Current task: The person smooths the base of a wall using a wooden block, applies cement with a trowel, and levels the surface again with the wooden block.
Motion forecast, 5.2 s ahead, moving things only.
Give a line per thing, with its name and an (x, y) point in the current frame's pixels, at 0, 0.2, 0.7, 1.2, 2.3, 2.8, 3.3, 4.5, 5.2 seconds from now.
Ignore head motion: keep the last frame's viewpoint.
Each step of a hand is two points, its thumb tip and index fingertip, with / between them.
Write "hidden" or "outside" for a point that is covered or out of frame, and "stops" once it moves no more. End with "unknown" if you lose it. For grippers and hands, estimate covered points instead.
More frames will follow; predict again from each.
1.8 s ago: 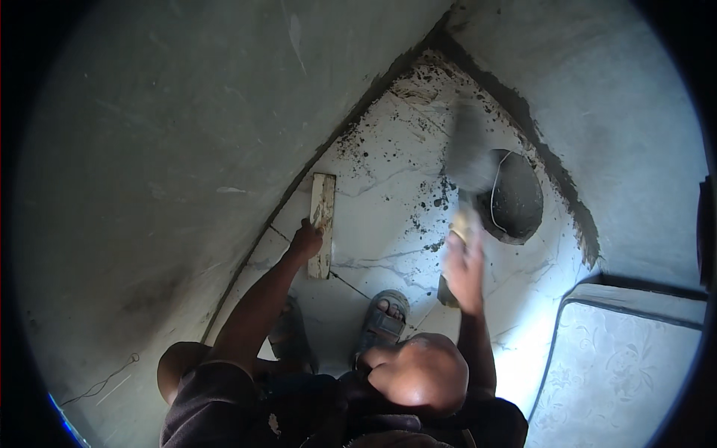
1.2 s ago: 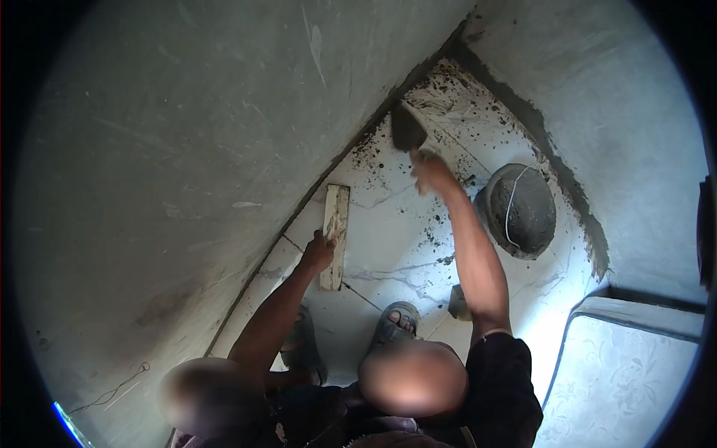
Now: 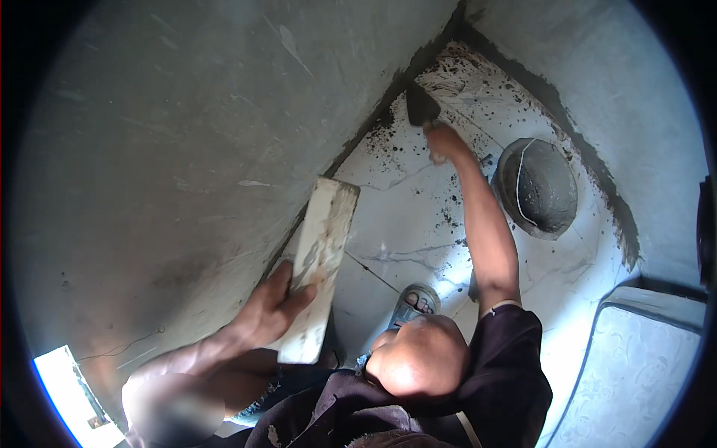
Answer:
wooden float block: (319, 264) (270, 276) (250, 282) (257, 261) (288, 246) (295, 240) (379, 185) (388, 111) (384, 120)
trowel with wooden handle: (427, 118) (426, 135) (385, 156) (441, 184) (544, 218) (575, 261) (581, 249) stops
dark cement bucket: (536, 188) (536, 188) (536, 188) (536, 188) (531, 188) (570, 230) (577, 225) stops
left hand: (312, 292)/(295, 283) (257, 325)/(242, 303) (246, 323)/(226, 311) (250, 311)/(234, 297) (272, 283)/(264, 250) (280, 278)/(268, 252) (369, 210)/(355, 195) (553, 225)/(566, 123) (543, 205)/(586, 97)
right hand: (424, 132)/(428, 140) (424, 153)/(428, 152) (376, 182)/(386, 169) (452, 235)/(450, 212) (568, 198)/(572, 199) (596, 252)/(591, 254) (437, 250)/(437, 196) (379, 118)/(399, 113) (381, 123)/(409, 112)

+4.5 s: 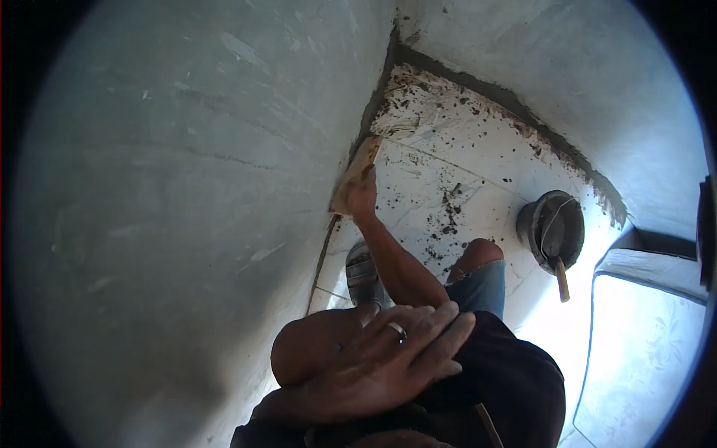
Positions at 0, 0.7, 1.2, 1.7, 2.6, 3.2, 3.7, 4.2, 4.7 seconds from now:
wooden float block: (355, 177) (354, 188) (357, 177) (355, 186) (349, 204) (347, 204) (350, 182) (345, 212) (345, 197)
left hand: (456, 373)/(473, 316) (430, 395)/(464, 352) (400, 360)/(424, 331) (394, 351)/(423, 335) (365, 334)/(400, 337) (354, 329)/(388, 332) (351, 331)/(388, 333) (360, 335)/(400, 331) (357, 340)/(392, 335)
right hand: (349, 189)/(365, 172) (352, 193)/(374, 171) (353, 188)/(377, 168) (353, 191)/(373, 168) (349, 202)/(363, 185) (345, 206)/(362, 190) (343, 201)/(362, 182) (341, 209)/(366, 189) (341, 211)/(364, 191)

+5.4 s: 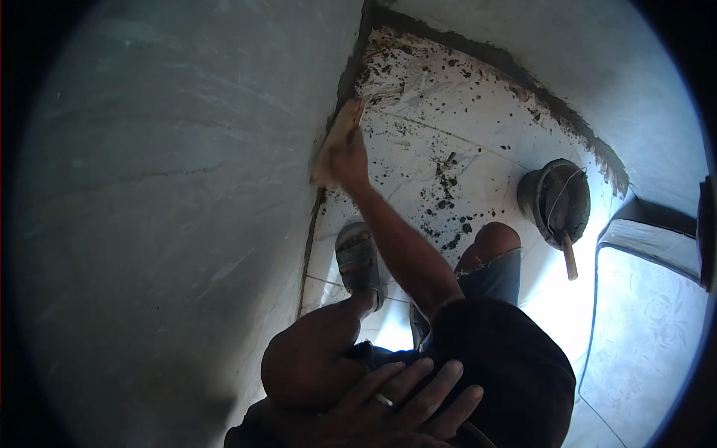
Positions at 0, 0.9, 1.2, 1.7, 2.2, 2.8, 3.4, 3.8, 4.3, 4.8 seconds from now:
wooden float block: (337, 143) (336, 185) (324, 214) (326, 194) (322, 210) (323, 196) (338, 146) (329, 214) (324, 228) (351, 193)
left hand: (376, 388)/(412, 362) (348, 372)/(388, 358) (349, 379)/(384, 366) (354, 374)/(392, 359) (352, 370)/(385, 353) (356, 365)/(391, 344) (346, 379)/(377, 351) (363, 389)/(388, 349) (375, 415)/(406, 382) (378, 411)/(408, 376)
right hand: (334, 160)/(354, 138) (330, 191)/(349, 165) (325, 201)/(344, 176) (323, 211)/(340, 186) (323, 202)/(340, 181) (325, 194)/(340, 170) (337, 149)/(351, 131) (326, 216)/(346, 192) (321, 229)/(340, 202) (348, 203)/(361, 185)

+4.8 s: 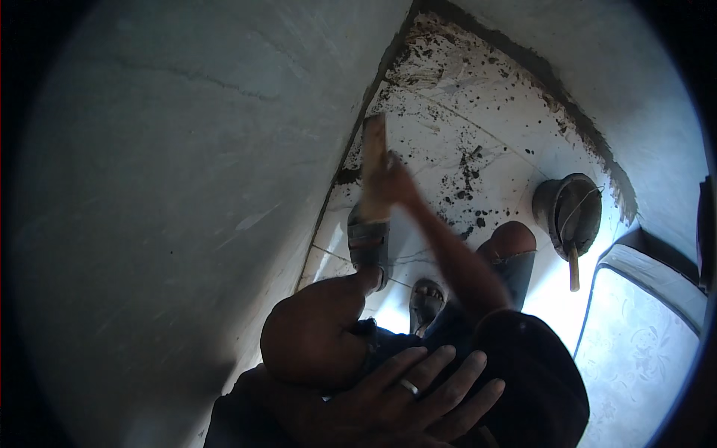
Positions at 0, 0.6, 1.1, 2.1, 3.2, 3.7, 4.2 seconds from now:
wooden float block: (374, 167) (371, 183) (401, 126) (416, 92) (441, 62) (372, 93) (376, 100)
left hand: (411, 391)/(448, 355) (411, 394)/(432, 363) (406, 391)/(424, 360) (381, 356)/(406, 332) (434, 398)/(457, 362) (448, 377)/(465, 328) (512, 329)/(530, 257)
right hand: (370, 177)/(385, 161) (405, 179)/(393, 175) (425, 131)/(410, 125) (446, 109)/(431, 97) (468, 80)/(461, 66) (374, 95)/(400, 79) (370, 109)/(396, 92)

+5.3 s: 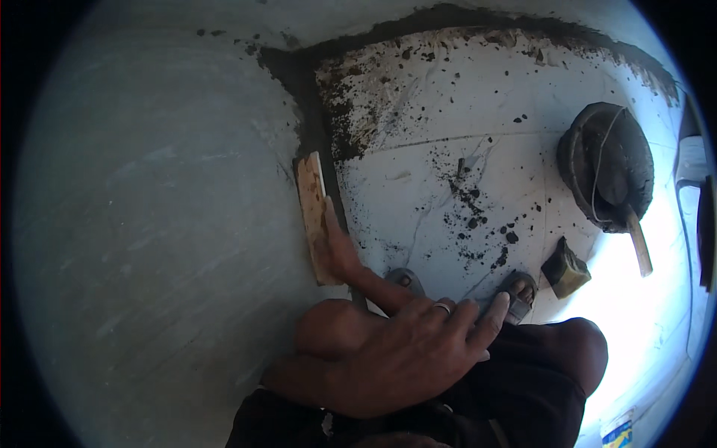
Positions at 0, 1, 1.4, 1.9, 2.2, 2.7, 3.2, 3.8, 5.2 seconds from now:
wooden float block: (319, 220) (328, 200) (323, 171) (329, 180) (315, 171) (331, 192) (329, 204) (328, 163) (328, 163)
left hand: (474, 354)/(502, 294) (480, 376)/(509, 328) (472, 386)/(505, 332) (468, 381)/(504, 327) (472, 384)/(508, 329) (471, 383)/(508, 329) (472, 382)/(503, 326) (471, 376)/(505, 316) (471, 370)/(503, 306)
right hand: (325, 214)/(339, 175) (326, 226)/(341, 187) (321, 201)/(337, 166) (322, 192)/(340, 157) (317, 192)/(336, 156) (328, 198)/(347, 165) (328, 201)/(345, 166) (325, 179)/(339, 148) (329, 178)/(345, 146)

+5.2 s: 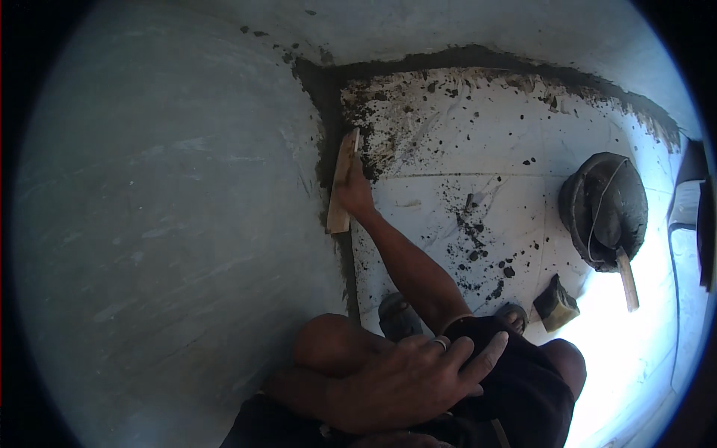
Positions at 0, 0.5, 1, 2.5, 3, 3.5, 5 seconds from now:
wooden float block: (342, 181) (346, 199) (354, 223) (360, 163) (320, 129) (312, 144) (318, 122)
left hand: (472, 387)/(507, 330) (472, 397)/(509, 345) (476, 392)/(509, 347) (528, 413)/(553, 383) (328, 412)/(279, 356) (461, 317)/(471, 275) (453, 406)/(472, 348)
right hand: (341, 197)/(360, 168) (344, 215)/(358, 191) (350, 227)/(366, 199) (355, 175)/(366, 154) (312, 169)/(325, 139) (314, 165)/(330, 130) (310, 154)/(316, 140)

